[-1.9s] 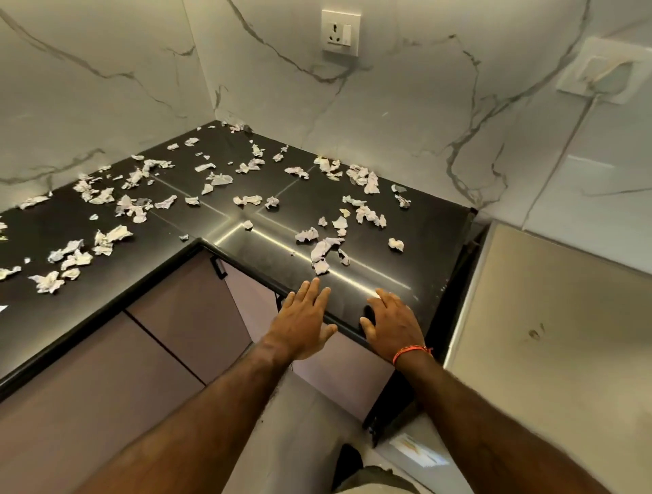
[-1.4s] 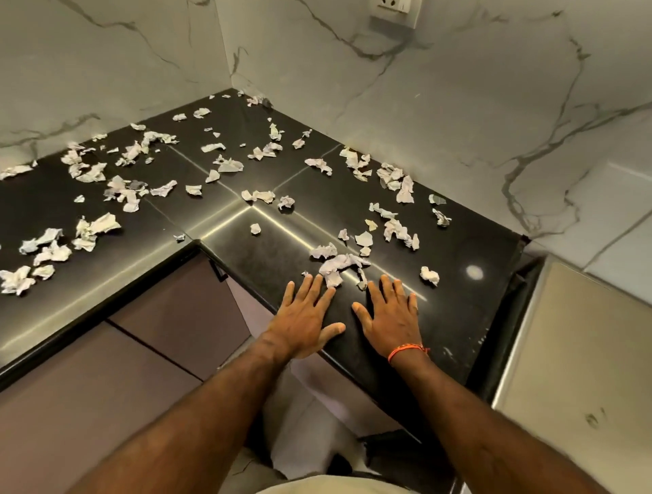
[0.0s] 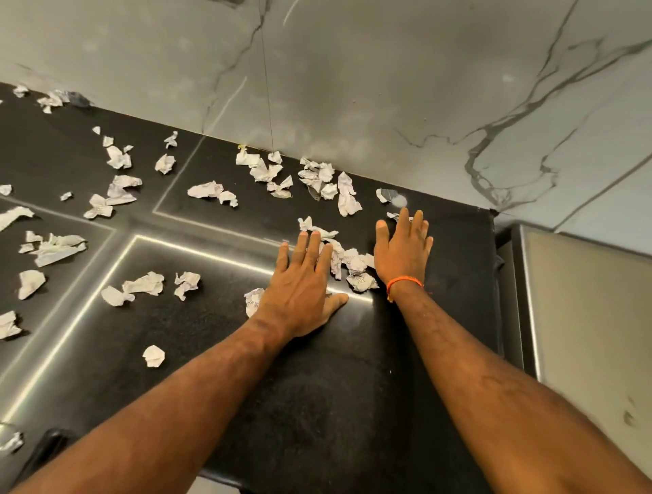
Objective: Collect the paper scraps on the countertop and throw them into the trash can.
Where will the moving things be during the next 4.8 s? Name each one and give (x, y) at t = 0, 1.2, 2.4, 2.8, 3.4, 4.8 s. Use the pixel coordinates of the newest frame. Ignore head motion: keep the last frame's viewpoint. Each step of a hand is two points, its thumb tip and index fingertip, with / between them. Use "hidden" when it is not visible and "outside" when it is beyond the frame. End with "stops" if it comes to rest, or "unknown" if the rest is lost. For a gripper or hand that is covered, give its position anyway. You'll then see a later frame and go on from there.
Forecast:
white paper scraps: (331, 244) (275, 268) (116, 300) (97, 285) (163, 199) (101, 248)
left hand: (348, 293)/(327, 240) (296, 320)/(267, 258) (158, 341)/(132, 296) (199, 372)/(158, 297) (178, 231)/(134, 191) (139, 314)/(116, 264)
right hand: (384, 224)/(406, 211) (352, 225)/(348, 229) (201, 283)/(235, 260) (197, 260)/(211, 239) (234, 183)/(254, 172) (210, 248)/(215, 248)

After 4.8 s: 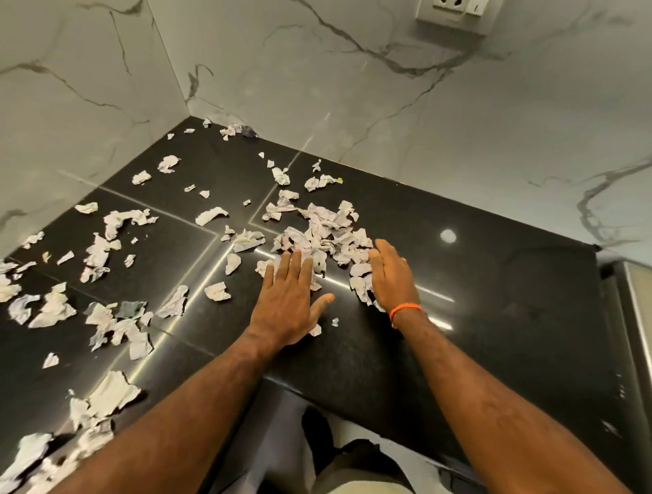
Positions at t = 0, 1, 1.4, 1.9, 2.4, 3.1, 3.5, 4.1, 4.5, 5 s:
white paper scraps: (326, 239) (107, 354) (109, 362) (127, 347) (59, 373) outside outside outside outside outside
left hand: (330, 293)/(306, 255) (108, 422)/(52, 421) (143, 400)/(96, 385) (126, 424)/(89, 409) outside outside outside outside outside outside
right hand: (375, 251)/(370, 252) (149, 365)/(132, 342) (164, 343)/(154, 318) (147, 355)/(148, 309) outside outside outside outside outside outside

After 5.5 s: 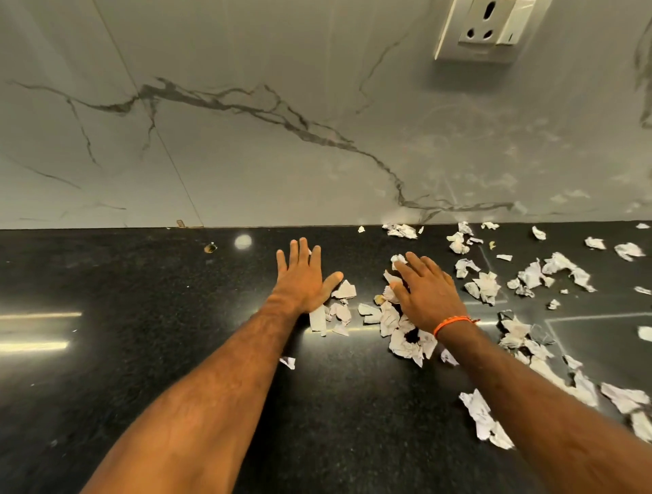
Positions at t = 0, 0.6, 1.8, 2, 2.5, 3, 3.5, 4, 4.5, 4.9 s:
white paper scraps: (387, 316) (402, 325) (429, 302) (431, 303) (438, 332) (467, 349) (456, 359) (461, 352) (475, 359) (496, 362)
left hand: (337, 271)/(314, 244) (390, 258)/(377, 229) (312, 346)/(296, 314) (320, 367)/(288, 325) (431, 350)/(400, 302) (476, 319)/(446, 277) (493, 270)/(467, 232) (510, 257)/(500, 233) (538, 282)/(527, 262) (572, 290)/(565, 271)
right hand: (396, 282)/(397, 260) (410, 244)/(401, 229) (351, 301)/(345, 276) (355, 314)/(355, 288) (474, 348)/(478, 323) (514, 340)/(522, 318) (501, 240)/(495, 225) (533, 240)/(517, 233) (567, 267)/(551, 259) (625, 299)/(605, 290)

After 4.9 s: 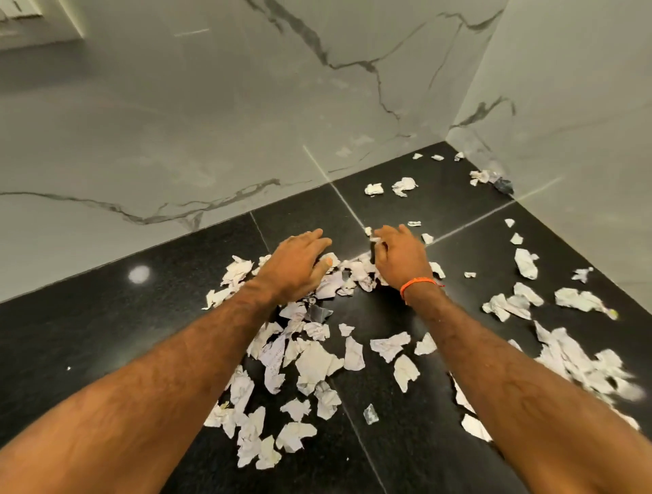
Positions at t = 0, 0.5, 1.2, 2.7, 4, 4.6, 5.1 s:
white paper scraps: (316, 341) (395, 352) (414, 285) (396, 327) (525, 380) (492, 374) (496, 368)
left hand: (330, 258)/(329, 236) (416, 242)/(410, 212) (435, 180)/(431, 157) (394, 247)/(401, 233) (520, 269)/(539, 248) (512, 318)/(512, 301) (549, 433)/(548, 353)
right hand: (383, 246)/(374, 240) (454, 226)/(471, 217) (467, 173)/(464, 162) (416, 244)/(398, 231) (590, 284)/(590, 270) (524, 321)/(515, 308) (575, 383)/(581, 362)

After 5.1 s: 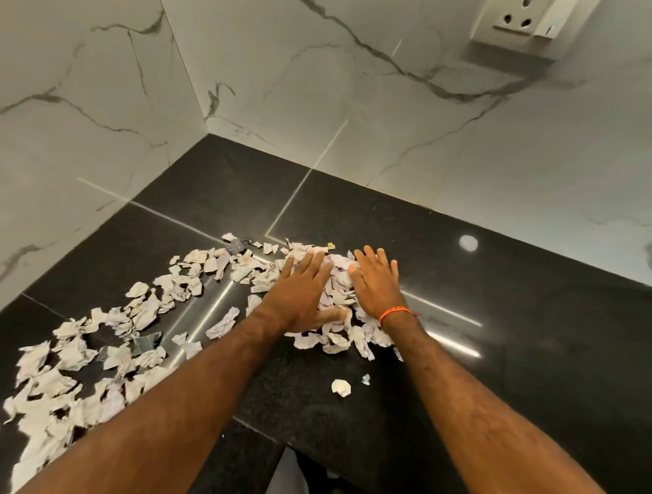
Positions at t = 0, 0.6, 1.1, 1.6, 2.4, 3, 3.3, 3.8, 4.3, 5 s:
white paper scraps: (306, 290) (221, 316) (176, 349) (161, 356) (156, 343) (179, 330) (192, 334) (212, 333) (216, 328) (244, 321)
left hand: (345, 310)/(328, 259) (319, 348)/(289, 292) (283, 364)/(264, 320) (139, 432)/(112, 395) (137, 417)/(82, 403) (43, 372)/outside (103, 339)/(73, 328) (116, 298)/(90, 300) (172, 271)/(171, 255) (235, 240)/(237, 240)
right hand: (352, 267)/(356, 251) (328, 289)/(336, 271) (335, 343)/(346, 325) (199, 360)/(225, 310) (165, 373)/(175, 324) (66, 342)/(59, 320) (110, 327)/(106, 316) (182, 266)/(182, 252) (215, 233)/(223, 244) (268, 246)/(268, 236)

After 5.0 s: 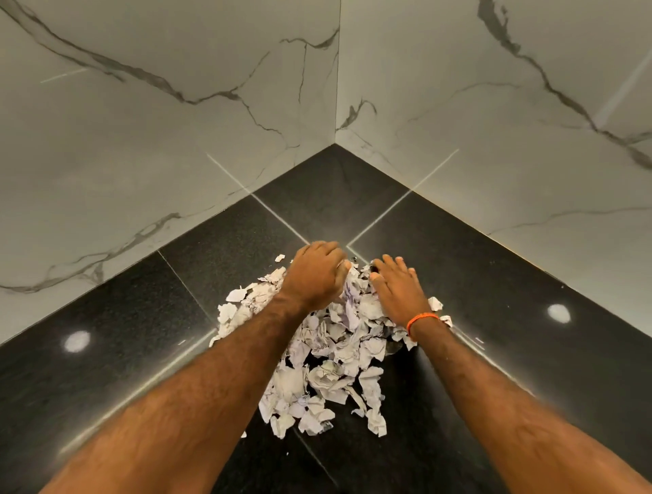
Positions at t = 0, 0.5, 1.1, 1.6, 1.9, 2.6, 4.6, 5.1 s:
white paper scraps: (331, 341) (327, 343) (311, 341) (315, 300) (305, 283) (235, 299) hidden hidden
left hand: (347, 261)/(346, 259) (356, 290)/(359, 284) (291, 298)/(285, 287) (298, 270)/(300, 266) (286, 259)/(296, 259) (196, 285)/(220, 275) unknown
right hand: (373, 273)/(372, 262) (400, 291)/(404, 280) (317, 303)/(336, 278) (327, 257)/(312, 263) (313, 253)/(300, 258) (238, 274)/(227, 272) unknown

